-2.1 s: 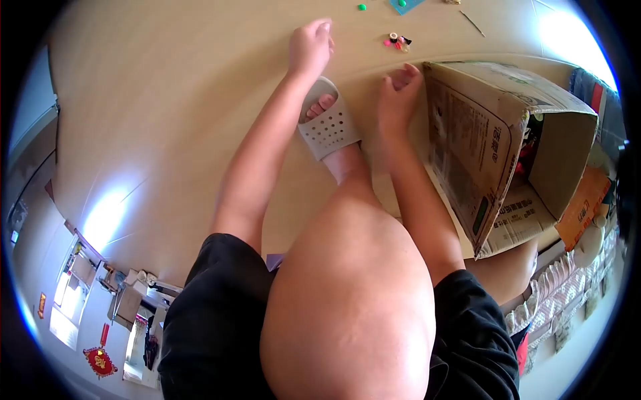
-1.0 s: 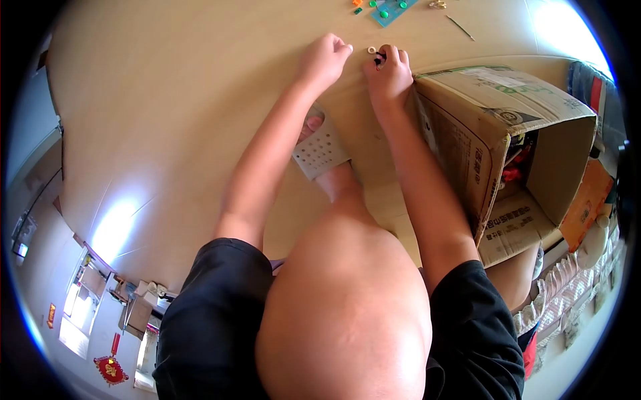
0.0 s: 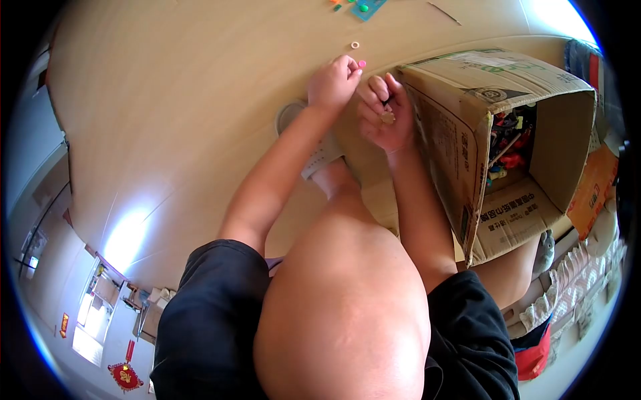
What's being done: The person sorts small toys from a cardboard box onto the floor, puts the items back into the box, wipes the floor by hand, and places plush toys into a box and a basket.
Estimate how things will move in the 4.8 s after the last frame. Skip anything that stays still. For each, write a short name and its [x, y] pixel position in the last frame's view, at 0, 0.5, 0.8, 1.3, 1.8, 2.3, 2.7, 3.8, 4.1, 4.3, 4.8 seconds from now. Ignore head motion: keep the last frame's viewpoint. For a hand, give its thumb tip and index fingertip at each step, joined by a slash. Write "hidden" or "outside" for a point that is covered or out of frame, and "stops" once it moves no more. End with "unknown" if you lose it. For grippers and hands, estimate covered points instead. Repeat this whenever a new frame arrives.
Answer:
small white ring: [355, 45] [355, 45] [355, 45] [355, 45] [355, 45] [362, 46] [454, 179] hidden hidden hidden hidden
pink bead: [363, 64] [363, 64] [363, 64] [364, 56] [353, 54] [353, 56] hidden hidden hidden hidden hidden
small black toy piece: [387, 101] [388, 87] [389, 77] [384, 67] [379, 57] [380, 63] hidden hidden hidden hidden hidden
left hand: [360, 72]/[351, 68] [348, 62]/[349, 68] [359, 80]/[350, 78] [342, 62]/[341, 69] [338, 35]/[333, 39] [351, 57]/[341, 49] [359, 60]/[354, 56] [555, 191]/[550, 199] [571, 197]/[560, 189] [581, 163]/[564, 163] outside
right hand: [389, 78]/[388, 98] [387, 71]/[377, 71] [371, 64]/[371, 64] [373, 49]/[370, 49] [363, 47]/[363, 48] [361, 51]/[363, 53] [458, 189]/[451, 166] [559, 242]/[561, 212] [561, 244]/[568, 223] [560, 242]/[568, 223] [545, 229]/[545, 230]

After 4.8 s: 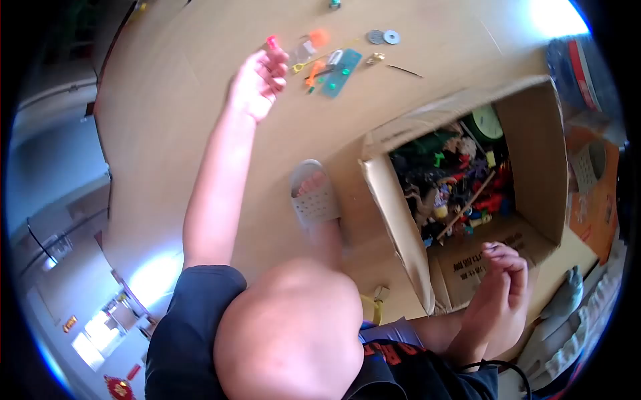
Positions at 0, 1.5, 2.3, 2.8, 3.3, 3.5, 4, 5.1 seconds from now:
translucent blue stencil ruler: [340, 73] [347, 66] [334, 59] [329, 58] [326, 55] [321, 71] [279, 137] [545, 225]
yellow plastic tie: [306, 63] [347, 50] [336, 49] [331, 43] [319, 43] [314, 51] [228, 104] [493, 263]
orange toy tool: [314, 73] hidden hidden hidden hidden hidden [291, 154] [472, 271]
teal and white oval toy: [335, 58] hidden hidden hidden hidden hidden hidden [516, 344]
bright pink toy: [272, 42] [328, 59] [321, 58] [317, 53] [311, 58] [308, 73] hidden hidden
green and white toy car: [335, 4] [388, 31] [358, 33] [367, 37] [365, 51] stops
left hand: [261, 53]/[275, 53] [346, 78]/[333, 54] [332, 74]/[323, 58] [333, 70]/[319, 53] [324, 69]/[313, 61] [316, 75]/[309, 73] [249, 117]/[266, 121] [522, 263]/[512, 251]
right hand: [499, 266]/[496, 266] [387, 40]/[383, 23] [358, 38]/[356, 24] [372, 41]/[364, 33] [372, 54]/[362, 45] [373, 55]/[361, 47] [366, 42]/[363, 29] [550, 210]/[541, 206]

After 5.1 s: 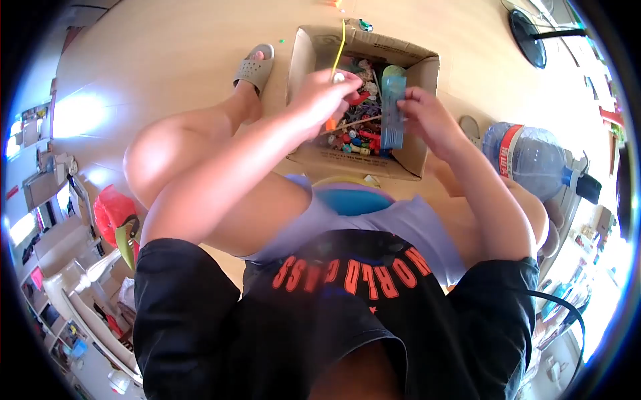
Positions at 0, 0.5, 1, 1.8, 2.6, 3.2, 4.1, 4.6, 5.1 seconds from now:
translucent blue stencil ruler: [393, 112] [370, 116] stops
yellow plastic tie: [340, 48] [341, 73] [360, 72] [342, 95] [371, 89] [352, 90] [341, 101] [336, 109] hidden
orange toy tool: [330, 123] [340, 133] [391, 131] [363, 140] hidden hidden hidden hidden hidden
clear plastic case: hidden hidden [400, 114] [410, 117] [406, 100] [380, 90] [383, 110] [408, 119] hidden
teal and white oval toy: [339, 77] hidden hidden [370, 121] [385, 107] [372, 109] hidden hidden hidden
left hand: [360, 82]/[358, 83] [357, 96]/[358, 102] [381, 94]/[395, 93] [367, 112]/[373, 105] [379, 104]/[384, 100] [358, 108]/[363, 92] [342, 107]/[350, 110] [341, 108]/[341, 117] [342, 129]/[345, 126]
right hand: [399, 101]/[393, 99] [388, 110]/[381, 112] [407, 85]/[389, 96] [416, 108]/[403, 105] [410, 88]/[400, 91] [383, 90]/[379, 90] [395, 118]/[392, 105] [417, 122]/[421, 120] [392, 139]/[399, 130]

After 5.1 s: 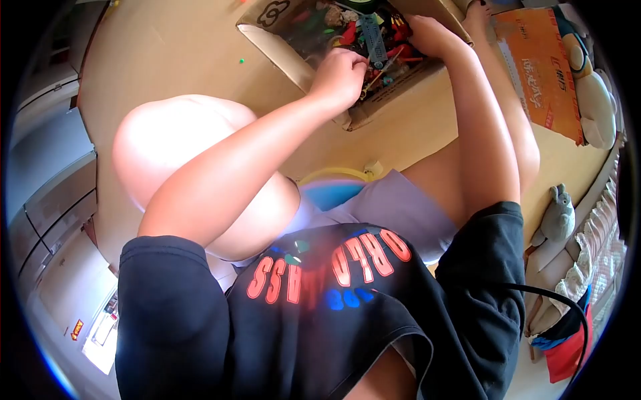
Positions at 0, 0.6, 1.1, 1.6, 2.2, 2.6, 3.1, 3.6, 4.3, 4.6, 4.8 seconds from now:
round orange toy: hidden hidden hidden outside outside outside outside [247, 5] hidden hidden hidden
left hand: [367, 62]/[365, 60] outside outside [246, 63]/[244, 52] [239, 56]/[240, 54] [241, 49]/[241, 48] [239, 21]/[235, 8] [238, 2]/[236, 2] [227, 27]/[230, 24] [242, 21]/[240, 16] [249, 25]/[246, 22]
right hand: [411, 36]/[406, 25] outside [262, 36]/[264, 30] [258, 78]/[238, 71] [256, 80]/[239, 70] [251, 77]/[237, 70] [226, 49]/[225, 47] [254, 46]/[253, 47] [284, 10]/[294, 9] outside [261, 4]/outside

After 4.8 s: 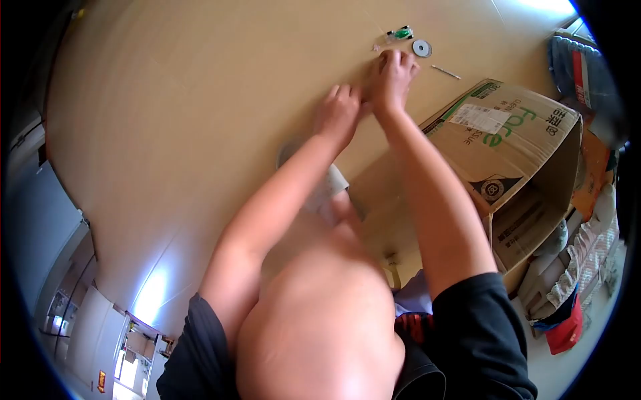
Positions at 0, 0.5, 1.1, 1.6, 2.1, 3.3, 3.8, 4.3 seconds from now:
round orange toy: hidden [345, 103] [331, 110] [320, 115] [337, 100] [357, 92] [362, 116] hidden
small gold figurine: hidden hidden [398, 114] hidden hidden [393, 151] stops
small dark toy figure: [403, 79] [408, 99] [403, 99] hidden hidden hidden hidden hidden
green bead: [384, 112] [384, 112] [384, 112] [384, 112] [380, 115] [393, 146] hidden hidden
left hand: [362, 102]/[357, 95] [351, 100]/[348, 95] [352, 103]/[341, 99] [313, 107]/[313, 106] [350, 100]/[335, 100] [376, 102]/[363, 98] [379, 121]/[380, 112] [361, 154]/[376, 138]
right hand: [375, 65]/[385, 55] [401, 97]/[404, 95] [413, 87]/[405, 99] [376, 122]/[388, 116] [374, 117]/[387, 110] [393, 134]/[392, 129] stops

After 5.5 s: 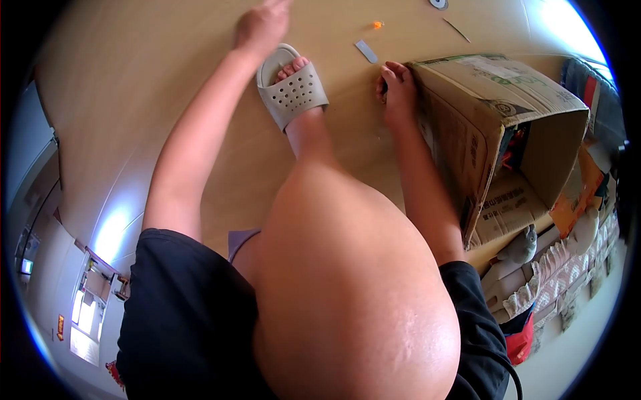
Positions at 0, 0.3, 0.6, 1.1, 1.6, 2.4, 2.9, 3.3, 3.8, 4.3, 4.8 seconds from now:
green and white toy car: outside outside outside outside outside outside outside outside [467, 25] [459, 42] hidden
round orange toy: hidden [350, 28] hidden hidden hidden outside outside outside outside [524, 37] hidden
gray metal disc: [439, 3] [439, 3] [439, 3] [439, 3] [439, 3] outside [405, 11] [416, 43] [427, 47] [410, 92] [427, 243]
gray metal disc: hidden hidden hidden hidden hidden outside [404, 12] [428, 55] [435, 59] [409, 115] hidden
flat gray strip: [366, 51] [365, 50] [369, 57] [406, 30] hidden hidden hidden hidden hidden hidden hidden
left hand: [285, 8]/outside [363, 26]/[358, 25] [381, 22]/[371, 13] outside outside outside outside outside [464, 27]/[455, 18] [454, 46]/[444, 37] unknown
right hand: [383, 68]/[385, 65] [361, 53]/[373, 52] [365, 54]/[366, 63] [412, 12]/[415, 13] outside outside [411, 10]/[402, 10] [438, 48]/[401, 45] [467, 74]/[417, 59] [422, 108]/[393, 101] [430, 236]/[426, 246]

